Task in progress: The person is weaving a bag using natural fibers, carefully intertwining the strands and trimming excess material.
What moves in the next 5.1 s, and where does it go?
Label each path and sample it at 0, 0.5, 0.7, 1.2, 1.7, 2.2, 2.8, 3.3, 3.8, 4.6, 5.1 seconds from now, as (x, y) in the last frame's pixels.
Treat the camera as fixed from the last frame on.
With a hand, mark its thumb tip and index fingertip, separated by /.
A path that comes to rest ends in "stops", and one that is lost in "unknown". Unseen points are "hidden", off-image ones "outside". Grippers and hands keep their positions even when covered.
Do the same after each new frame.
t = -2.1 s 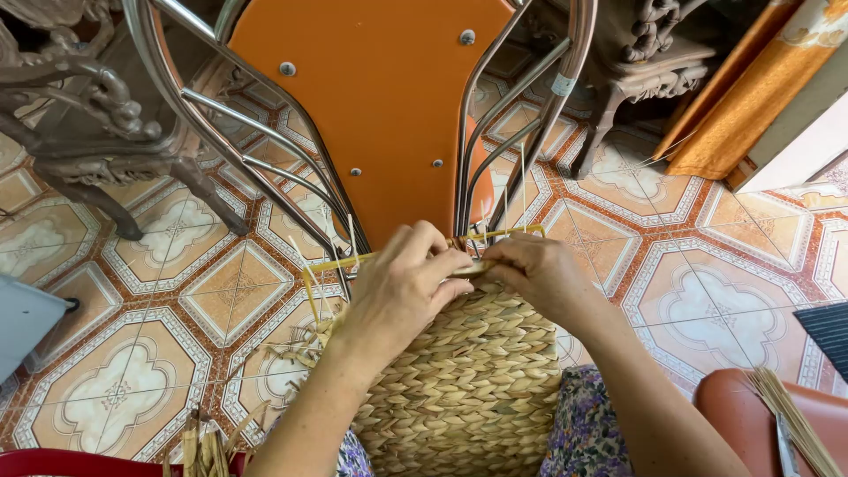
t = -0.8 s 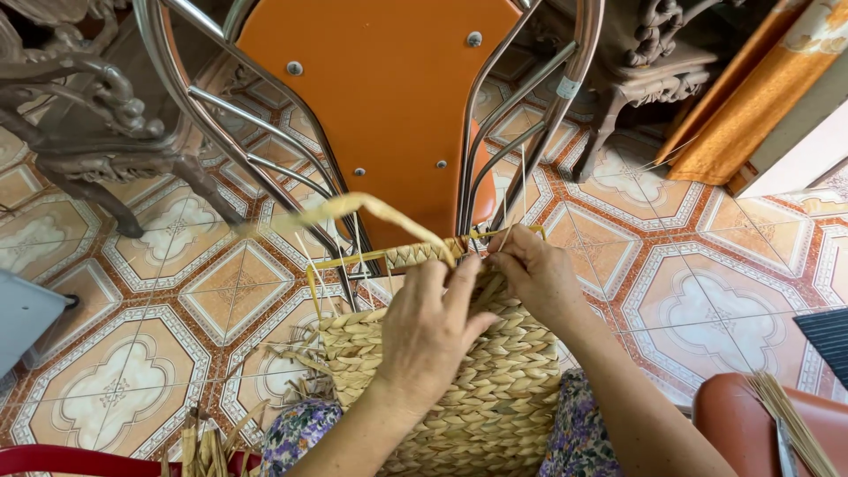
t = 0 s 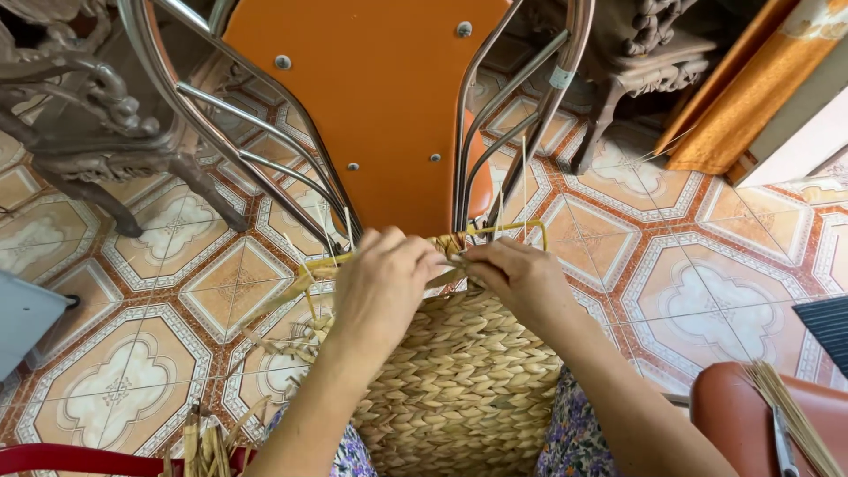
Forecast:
left hand: (444, 260)/(431, 260) (479, 288)/(468, 314) (459, 267)/(472, 262) (461, 252)/(471, 258) (439, 253)/(453, 257) (438, 263)/(444, 263) (420, 278)/(424, 275) (419, 301)/(427, 290) (423, 280)/(428, 270) (449, 279)/(443, 275) (455, 293)/(455, 281)
right hand: (470, 272)/(470, 253) (486, 249)/(494, 245) (485, 266)/(480, 241) (471, 272)/(478, 254) (479, 219)/(488, 217) (485, 251)/(478, 238) (573, 206)/(563, 213) (470, 271)/(475, 260) (470, 254)/(472, 248) (469, 266)/(468, 256) (470, 263)/(472, 254)

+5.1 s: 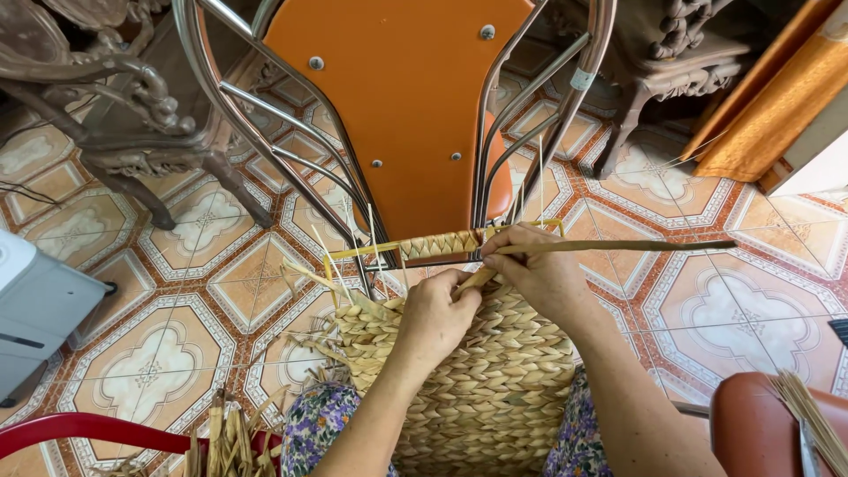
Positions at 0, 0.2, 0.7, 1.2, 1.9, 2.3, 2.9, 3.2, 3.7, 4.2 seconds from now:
left hand: (472, 289)/(472, 278) (478, 284)/(487, 279) (469, 270)/(468, 259) (459, 272)/(468, 253) (483, 279)/(496, 268) (489, 288)/(498, 251) (483, 273)/(469, 265) (498, 254)/(484, 240) (494, 250)/(490, 252) (500, 261)/(494, 259)
right hand: (489, 260)/(491, 252) (490, 260)/(489, 253) (489, 261)/(486, 252) (488, 260)/(483, 250) (571, 196)/(561, 189) (496, 240)/(481, 247) (507, 218)/(493, 227) (528, 200)/(522, 192) (537, 210)/(523, 216) (559, 208)/(540, 224)

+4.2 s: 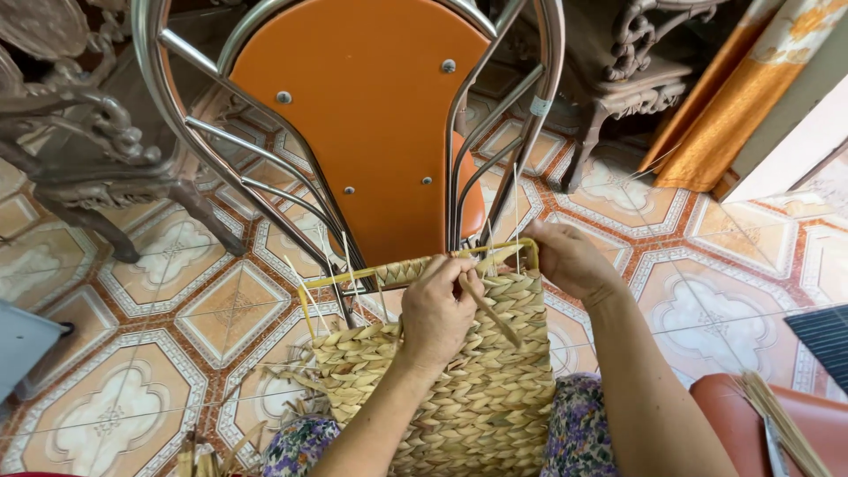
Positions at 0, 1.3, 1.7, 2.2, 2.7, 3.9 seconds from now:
left hand: (483, 278)/(476, 276) (477, 288)/(471, 279) (484, 291)/(474, 277) (457, 281)/(468, 259) (463, 289)/(472, 265) (474, 264)/(480, 263)
right hand: (537, 222)/(520, 238) (507, 256)/(483, 250) (491, 253)/(488, 249) (476, 251)/(480, 234) (672, 340)/(666, 328) (488, 300)/(484, 284)

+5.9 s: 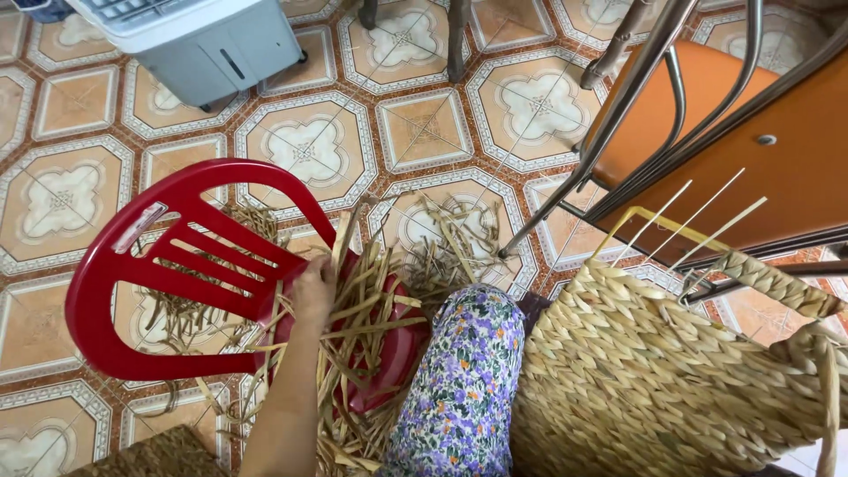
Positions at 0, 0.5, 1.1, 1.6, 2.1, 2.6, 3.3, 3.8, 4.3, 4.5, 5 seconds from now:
woven fiber bag on a wire frame: hidden hidden (677, 400) (677, 400) (715, 409) (707, 399) (699, 402) (701, 402) (701, 406) (695, 402) (708, 396)
long dried fiber strand: (342, 245) (306, 246) (434, 321) outside outside outside outside outside outside outside outside
left hand: (331, 267)/(329, 259) (309, 247)/(315, 245) (559, 310)/(552, 303) outside outside outside outside outside outside outside outside

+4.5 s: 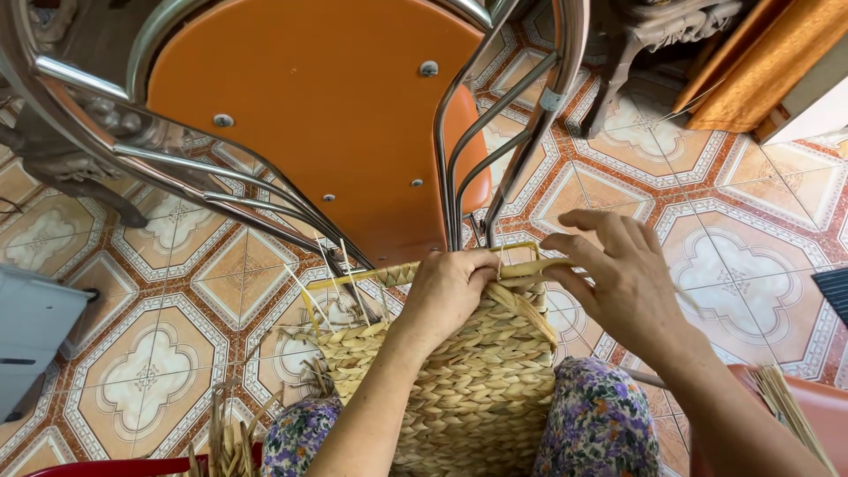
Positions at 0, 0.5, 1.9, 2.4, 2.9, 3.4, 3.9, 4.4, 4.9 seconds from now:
long dried fiber strand: (550, 268) (561, 262) (573, 257) (580, 342) (585, 331) (580, 281) (529, 274) (552, 316) (564, 309)
left hand: (495, 269)/(502, 266) (475, 274)/(476, 256) (501, 271)/(494, 265) (517, 264)/(518, 260) (499, 266)/(501, 251) (533, 289)/(530, 264) (532, 299)/(520, 284) (529, 282)/(514, 284) (514, 267)/(502, 258)
right hand: (545, 274)/(551, 239) (580, 257)/(579, 248) (529, 250)/(520, 231) (561, 272)/(552, 244) (564, 269)/(566, 260) (610, 273)/(605, 261) (527, 271)/(522, 251) (527, 240)/(507, 232) (581, 208)/(567, 208)

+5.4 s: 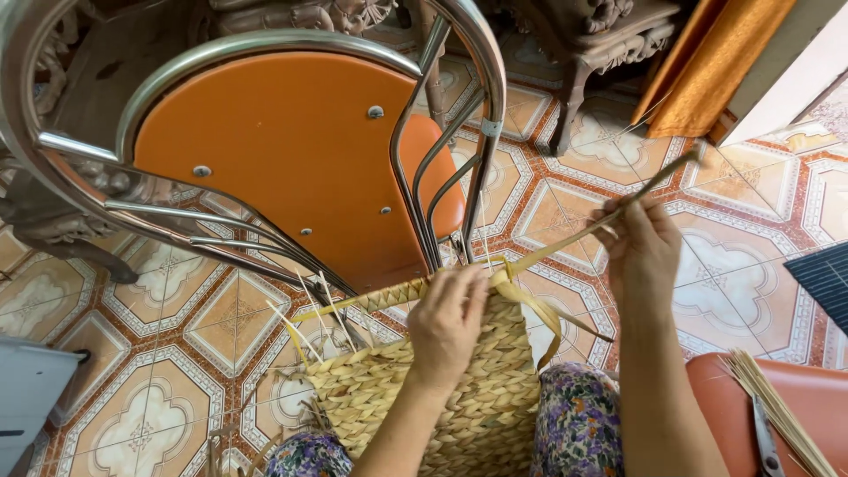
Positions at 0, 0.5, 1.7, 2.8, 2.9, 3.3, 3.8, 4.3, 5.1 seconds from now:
woven fiber bag on a wire frame: (424, 392) (446, 397) (425, 384) (429, 390) (428, 394) (425, 387) (424, 389) (427, 394) (424, 401)
black-handled scissors: (766, 443) (766, 443) (565, 451) (616, 416) (611, 404) (574, 372) (568, 359) (682, 393) (759, 474)
long dried fiber strand: (543, 315) (544, 307) (516, 323) (519, 330) (520, 333) (513, 317) (514, 317) (520, 320) (519, 325)
left hand: (485, 276)/(477, 268) (517, 271)/(510, 262) (500, 268)/(494, 255) (496, 274)/(492, 254) (494, 276)/(493, 252) (497, 278)/(496, 231) (498, 271)/(485, 231) (495, 287)/(492, 260) (498, 314)/(496, 285)
right hand: (634, 203)/(625, 206) (783, 402)/(792, 395) (596, 452)/(566, 417) (598, 405)/(602, 371) (586, 390)/(594, 363) (549, 357)/(566, 329) (543, 350)/(560, 318) (662, 394)/(681, 373) (549, 246)/(524, 256)

